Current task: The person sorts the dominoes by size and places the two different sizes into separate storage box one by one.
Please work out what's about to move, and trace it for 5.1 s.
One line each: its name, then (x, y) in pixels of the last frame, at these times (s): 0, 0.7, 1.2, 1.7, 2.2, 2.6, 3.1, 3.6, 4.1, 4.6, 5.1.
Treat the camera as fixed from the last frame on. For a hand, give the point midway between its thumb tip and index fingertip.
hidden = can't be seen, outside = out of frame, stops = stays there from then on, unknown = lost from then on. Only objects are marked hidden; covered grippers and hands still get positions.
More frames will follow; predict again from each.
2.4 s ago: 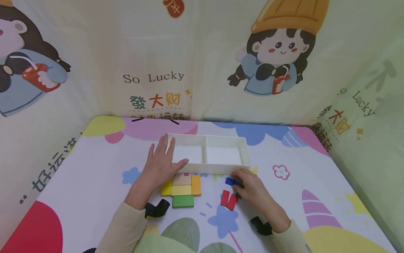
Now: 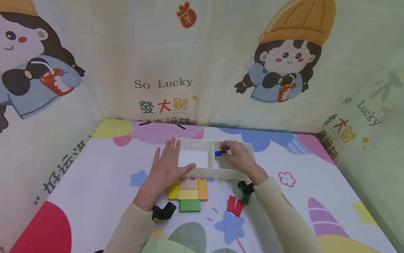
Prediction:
right hand: (221, 152) (218, 153) (215, 154) (225, 152) (240, 161) (246, 176) (247, 185) (247, 189) (244, 194) (243, 196) (245, 198)

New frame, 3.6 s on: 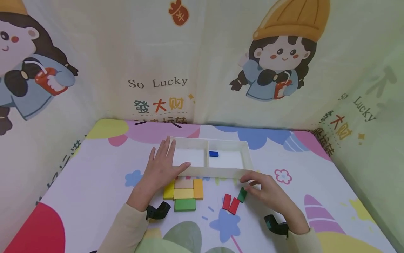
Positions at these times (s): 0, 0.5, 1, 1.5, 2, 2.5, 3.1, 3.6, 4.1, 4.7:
small dark green domino: (242, 195) (243, 195) (242, 195) (242, 194) (241, 192) (240, 190) (239, 182) (236, 170) (231, 161) (223, 159)
right hand: (243, 188) (240, 192) (239, 194) (241, 196) (239, 196) (238, 193) (239, 186) (235, 173) (230, 163) (221, 160)

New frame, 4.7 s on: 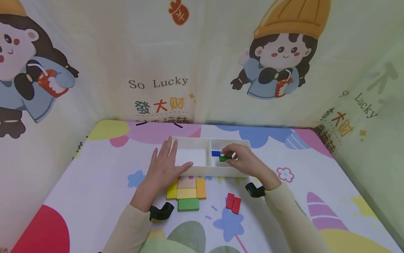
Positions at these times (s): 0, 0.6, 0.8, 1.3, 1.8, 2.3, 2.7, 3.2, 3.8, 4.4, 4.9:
small dark green domino: (225, 158) (217, 157) stops
right hand: (224, 159) (215, 158) (213, 158) (214, 158) (217, 159) (219, 156) (220, 157) (227, 155) (239, 166) (236, 185) (234, 189)

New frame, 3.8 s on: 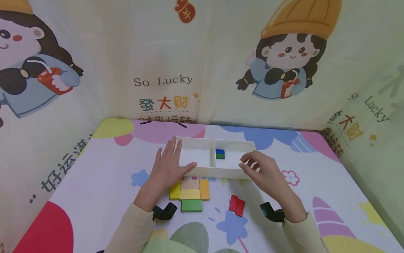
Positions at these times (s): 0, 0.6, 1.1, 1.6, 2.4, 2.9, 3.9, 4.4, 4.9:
small red domino: (234, 203) (234, 203) (234, 203) (233, 202) (231, 192) (229, 192) (228, 191) (230, 188) (233, 177)
right hand: (242, 167) (238, 186) (236, 190) (227, 208) (227, 195) (230, 195) (228, 194) (230, 191) (234, 180)

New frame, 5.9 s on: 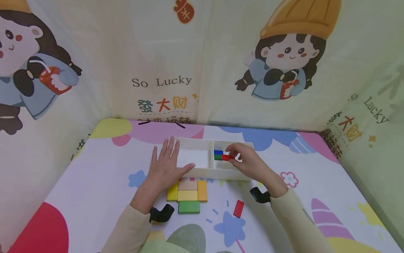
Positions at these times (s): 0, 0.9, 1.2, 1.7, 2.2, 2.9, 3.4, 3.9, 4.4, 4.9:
small red domino: (228, 157) (220, 162) stops
right hand: (227, 159) (218, 162) (218, 162) (216, 162) (229, 157) (242, 173) (246, 191) (245, 198) (242, 207) (239, 209)

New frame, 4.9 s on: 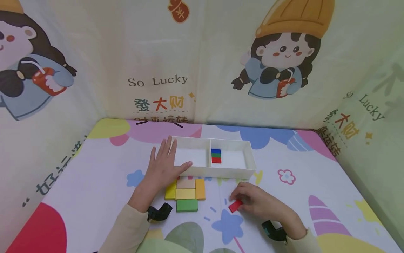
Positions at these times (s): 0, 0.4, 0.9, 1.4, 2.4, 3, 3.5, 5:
small red domino: (235, 205) (235, 203) (233, 200) (233, 191) (228, 163) (218, 164) (217, 166) (216, 168)
right hand: (235, 207) (233, 206) (232, 204) (234, 195) (228, 166) (220, 165) (215, 167) (228, 163)

